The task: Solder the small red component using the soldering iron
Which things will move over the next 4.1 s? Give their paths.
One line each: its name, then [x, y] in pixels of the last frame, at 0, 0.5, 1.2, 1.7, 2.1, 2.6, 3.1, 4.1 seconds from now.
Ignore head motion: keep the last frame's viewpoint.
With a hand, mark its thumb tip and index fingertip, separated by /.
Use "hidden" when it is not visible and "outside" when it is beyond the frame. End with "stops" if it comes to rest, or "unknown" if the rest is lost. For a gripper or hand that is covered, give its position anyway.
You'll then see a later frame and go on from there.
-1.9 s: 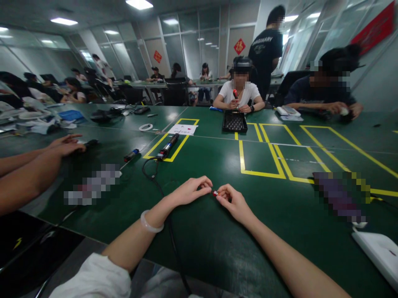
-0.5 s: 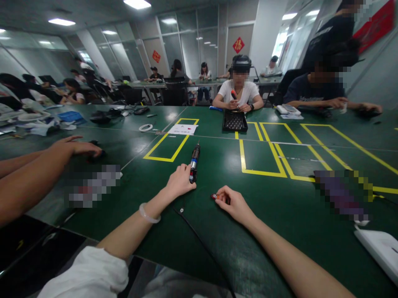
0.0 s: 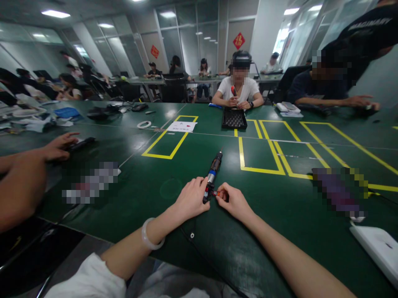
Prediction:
black and blue corded soldering tool: [212, 175] [214, 176] [210, 167] [179, 146] [167, 142] [168, 141] [165, 144] [165, 144]
small red component: [214, 193] [212, 193] hidden hidden hidden hidden [212, 183] [215, 194]
left hand: [208, 202]/[211, 180] [210, 203]/[213, 181] [206, 189]/[205, 172] [179, 158]/[175, 150] [165, 153]/[161, 147] [164, 149]/[162, 149] [212, 183]/[216, 177] [215, 195]/[221, 176]
right hand: [219, 199]/[218, 196] [217, 199]/[214, 194] [221, 197]/[214, 192] [220, 197]/[214, 193] [219, 197]/[214, 192] [219, 197]/[214, 194] [220, 196]/[215, 184] [217, 195]/[217, 195]

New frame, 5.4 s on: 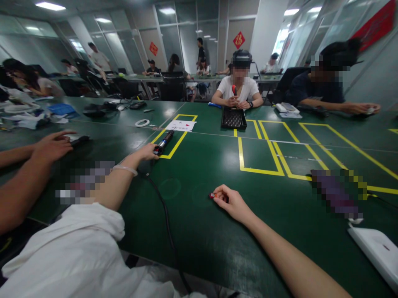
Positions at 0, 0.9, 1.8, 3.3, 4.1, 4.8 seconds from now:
black and blue corded soldering tool: [164, 142] [200, 171] [213, 177] [172, 143] [170, 147] [170, 147]
left hand: [159, 157]/[159, 148] [197, 195]/[196, 179] [214, 197]/[211, 179] [168, 154]/[165, 153] [217, 187]/[220, 183] [216, 194]/[220, 187]
right hand: [215, 199]/[214, 197] [215, 198]/[215, 196] [219, 199]/[213, 195] [218, 199]/[212, 196] [217, 197]/[216, 189] [219, 191]/[219, 192]

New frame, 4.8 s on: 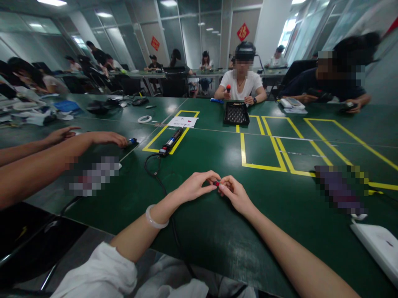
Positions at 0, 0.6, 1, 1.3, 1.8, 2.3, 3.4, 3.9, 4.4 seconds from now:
black and blue corded soldering tool: [172, 141] [172, 141] [172, 141] [173, 140] [178, 146] [206, 167] [219, 170] [194, 149] [172, 138]
small red component: [217, 185] [218, 185] [214, 188] [213, 191] [211, 192] [214, 188] [215, 189] hidden hidden
left hand: [218, 188]/[221, 182] [218, 188]/[219, 184] [197, 166]/[199, 158] [170, 156]/[169, 143] [177, 162]/[174, 152] [203, 188]/[204, 173] [215, 191]/[215, 173] [192, 163]/[189, 151] [172, 149]/[167, 141]
right hand: [220, 185]/[221, 186] [221, 184]/[221, 185] [217, 189]/[218, 188] [214, 193]/[215, 192] [214, 194]/[215, 192] [217, 191]/[218, 189] [221, 191]/[218, 189] stops

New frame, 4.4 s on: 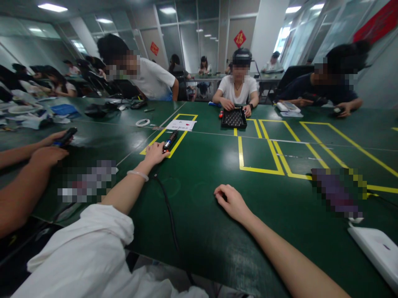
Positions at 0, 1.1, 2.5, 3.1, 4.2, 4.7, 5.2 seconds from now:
black and blue corded soldering tool: [170, 142] [168, 144] [168, 144] [168, 144] hidden [185, 155] [211, 175]
left hand: [169, 153]/[165, 145] [215, 194]/[221, 183] [214, 193]/[216, 190] [213, 191]/[215, 189] unknown

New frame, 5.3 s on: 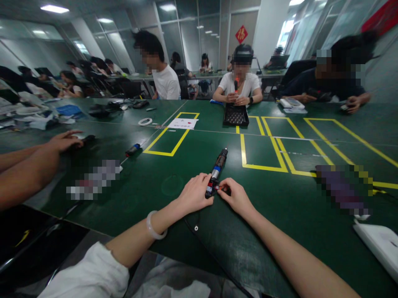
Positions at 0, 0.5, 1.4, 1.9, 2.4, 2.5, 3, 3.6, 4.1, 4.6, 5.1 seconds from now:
black and blue corded soldering tool: [216, 172] [218, 170] [184, 145] [169, 138] [168, 141] [168, 141] [168, 141] [168, 141] [169, 140] [172, 143] [200, 163]
small red component: [216, 188] [217, 188] hidden hidden [208, 177] [215, 184] [218, 188] stops
left hand: [212, 197]/[214, 177] [219, 194]/[217, 174] [186, 157]/[181, 147] [168, 149]/[164, 146] [212, 171]/[216, 170] [219, 182]/[224, 177] [219, 190]/[220, 184] [218, 188]/[219, 186] [172, 157]/[168, 143] [173, 158]/[169, 150] [202, 184]/[198, 171]

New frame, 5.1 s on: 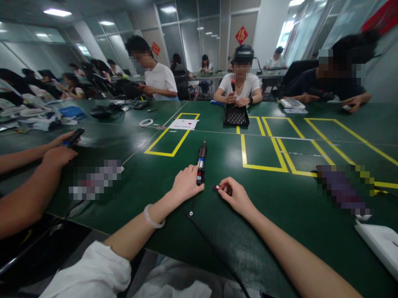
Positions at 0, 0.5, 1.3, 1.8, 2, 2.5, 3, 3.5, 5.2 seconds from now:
black and blue corded soldering tool: [201, 163] [216, 175] [211, 165] [178, 143] [171, 140] [172, 138] [171, 142] stops
left hand: [203, 184]/[199, 171] [214, 200]/[214, 180] [209, 183]/[208, 166] [180, 154]/[175, 146] [172, 152]/[167, 144] [179, 145]/[178, 146] [222, 187]/[228, 178] [219, 182]/[226, 174] [173, 159]/[168, 151]

